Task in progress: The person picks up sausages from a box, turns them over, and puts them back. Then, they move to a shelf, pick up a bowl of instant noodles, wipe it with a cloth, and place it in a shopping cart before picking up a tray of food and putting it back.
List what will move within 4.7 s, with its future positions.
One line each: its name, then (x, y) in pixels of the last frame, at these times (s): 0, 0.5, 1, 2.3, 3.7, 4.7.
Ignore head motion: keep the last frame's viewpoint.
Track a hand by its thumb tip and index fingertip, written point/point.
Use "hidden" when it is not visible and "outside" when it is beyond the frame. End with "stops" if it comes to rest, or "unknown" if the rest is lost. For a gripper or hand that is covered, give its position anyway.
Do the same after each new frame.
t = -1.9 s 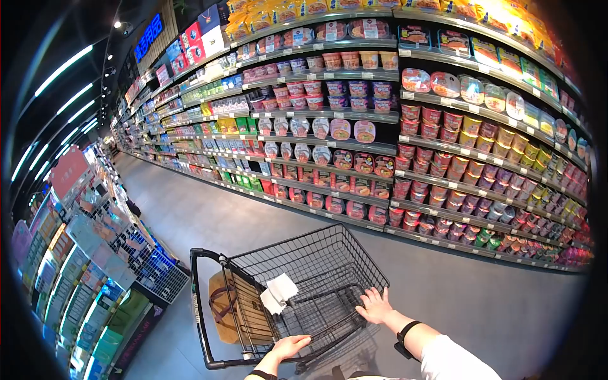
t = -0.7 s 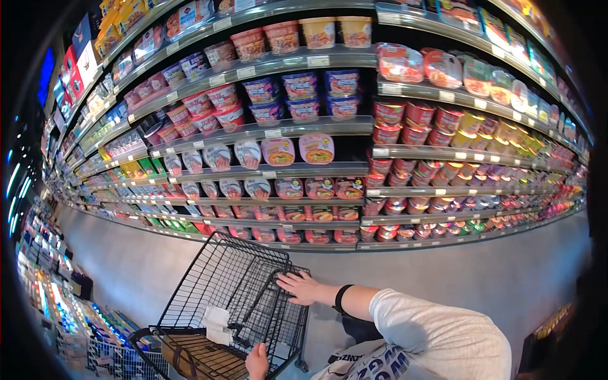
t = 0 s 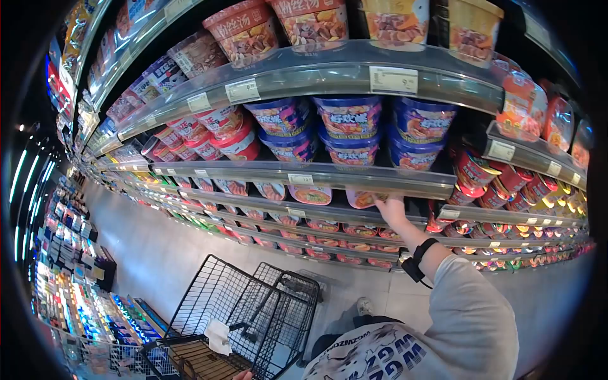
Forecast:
black wire shopping cart: (242, 321) (237, 306) stops
pink instant noodle bowl: (364, 197) (365, 199) (367, 214) (204, 356) (208, 297) (450, 323)
white wiping cloth: (219, 336) (219, 336) (219, 336) (219, 336) (243, 313) (414, 303)
left hand: (251, 373)/(252, 372) (227, 305)/(225, 298) (298, 272)/(299, 254) (196, 369)/(203, 362) (195, 316)/(201, 310) (424, 329)/(421, 318)
right hand: (375, 198)/(383, 186) (379, 188)/(382, 180) (383, 230)/(385, 227) (226, 313)/(224, 307) (208, 329)/(189, 316) (420, 367)/(437, 349)

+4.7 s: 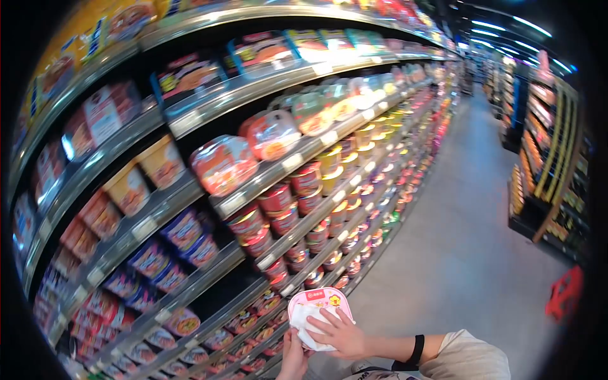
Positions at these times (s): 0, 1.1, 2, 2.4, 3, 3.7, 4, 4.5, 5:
pink instant noodle bowl: (321, 312) (263, 361) (233, 374) (236, 369) (220, 370) (205, 367) outside outside outside
white wiping cloth: (312, 326) (268, 324) (251, 338) (242, 335) (237, 337) outside (243, 344) (254, 364) outside
left hand: (299, 332)/(299, 328) outside/(234, 362) outside/(205, 365) (216, 379)/(222, 370) outside/(215, 373) outside outside outside outside
right hand: (328, 351)/(307, 333) (280, 334)/(274, 333) (259, 365)/(250, 347) (248, 359)/(237, 340) (243, 358)/(235, 335) outside (243, 352)/(246, 345) (246, 376)/(240, 370) (240, 379)/outside

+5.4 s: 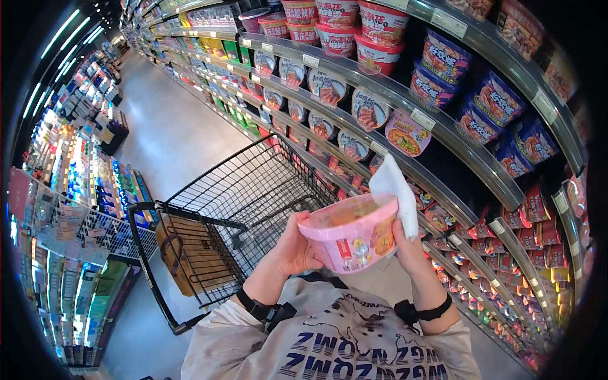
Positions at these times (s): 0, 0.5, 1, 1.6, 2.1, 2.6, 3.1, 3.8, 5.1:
pink instant noodle bowl: (350, 233) (309, 189) (288, 176) (301, 167) (302, 167) (298, 171) (295, 173) (287, 188) (275, 172)
white wiping cloth: (396, 190) (343, 166) (305, 143) (322, 127) (326, 127) (321, 129) (318, 132) (302, 134) (419, 153)
left hand: (299, 208)/(335, 221) (255, 184)/(292, 209) (239, 183)/(269, 199) (259, 183)/(291, 183) (257, 182)/(295, 190) (258, 188)/(292, 189) (256, 187)/(290, 186) (253, 191)/(272, 186) (273, 184)/(274, 184)
right hand: (394, 217)/(391, 204) (331, 166)/(328, 168) (292, 145)/(297, 148) (309, 128)/(308, 129) (318, 127)/(312, 130) (312, 131)/(308, 135) (310, 134)/(305, 137) (308, 138)/(303, 144) (419, 132)/(428, 133)

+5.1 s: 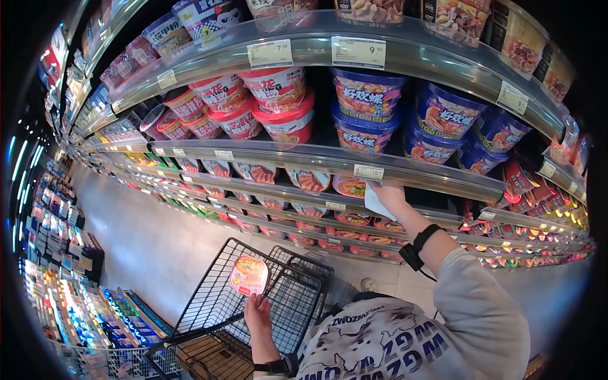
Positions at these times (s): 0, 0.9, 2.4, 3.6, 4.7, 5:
pink instant noodle bowl: (351, 186) (380, 191) (313, 274) (235, 298) (226, 316) (211, 324)
white wiping cloth: (378, 200) (409, 202) (378, 254) (281, 277) (249, 302) (237, 329)
left hand: (253, 297)/(253, 293) (289, 287)/(290, 283) (314, 300)/(283, 280) (230, 328)/(234, 312) (211, 347)/(229, 324) (202, 351)/(217, 330)
right hand: (369, 180)/(378, 172) (404, 190)/(406, 180) (360, 238)/(355, 225) (286, 269)/(277, 268) (262, 299)/(247, 290) (261, 333)/(240, 332)

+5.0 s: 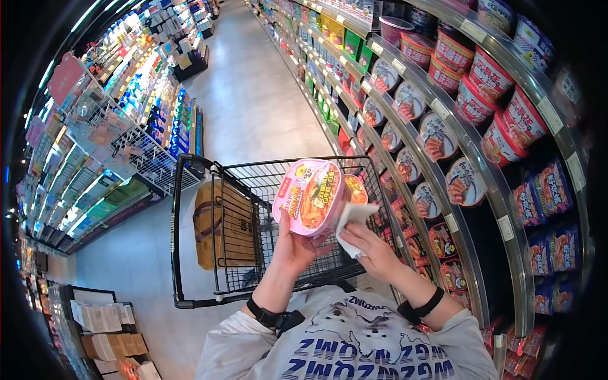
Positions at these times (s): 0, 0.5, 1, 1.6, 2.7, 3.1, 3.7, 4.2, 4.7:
pink instant noodle bowl: (310, 197) (280, 198) (281, 206) (317, 223) (347, 187) (306, 177) (352, 187) stops
white wiping cloth: (352, 226) (340, 243) (308, 261) (296, 249) stops
orange-rimmed pork rice meal tray: (465, 181) (465, 181) (465, 181) (465, 181) (465, 181) (465, 181) (465, 181) (464, 185) (457, 192)
left hand: (283, 210)/(315, 207) (257, 212)/(269, 204) (250, 220)/(260, 211) (291, 218)/(299, 224) (331, 190)/(333, 190) (290, 185)/(298, 185) (337, 191)/(337, 190) (345, 201)/(344, 200) (345, 210)/(346, 208)
right hand: (360, 249)/(350, 231) (344, 229)/(340, 226) (304, 239)/(298, 233) (344, 217)/(338, 218) (381, 242)/(377, 238) (382, 240)/(378, 237) (382, 244)/(379, 239) (473, 204)/(485, 205) (474, 202)/(478, 202)

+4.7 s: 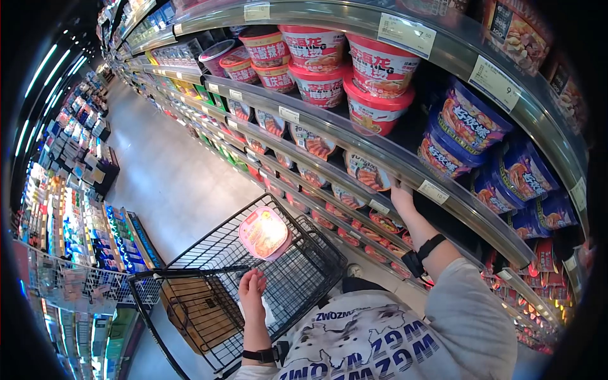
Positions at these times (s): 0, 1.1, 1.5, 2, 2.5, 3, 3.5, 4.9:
black wire shopping cart: (245, 280) (245, 280) (245, 280) (245, 280) (245, 280) (245, 280) (245, 280) (226, 258)
orange-rimmed pork rice meal tray: (368, 172) (401, 190) (431, 208) (420, 212) (340, 241) (288, 278) (233, 273) (208, 238)
left hand: (254, 275)/(256, 271) (337, 243)/(336, 227) (365, 236)/(366, 221) (371, 221)/(367, 207) (313, 252)/(310, 237) (257, 289)/(264, 281) (219, 286)/(230, 285) (235, 259)/(227, 254)
right hand: (388, 175)/(395, 170) (419, 212)/(422, 198) (457, 207)/(457, 202) (450, 210)/(441, 208) (367, 229)/(361, 228) (301, 262)/(301, 261) (285, 284)/(283, 274) (300, 231)/(300, 219)

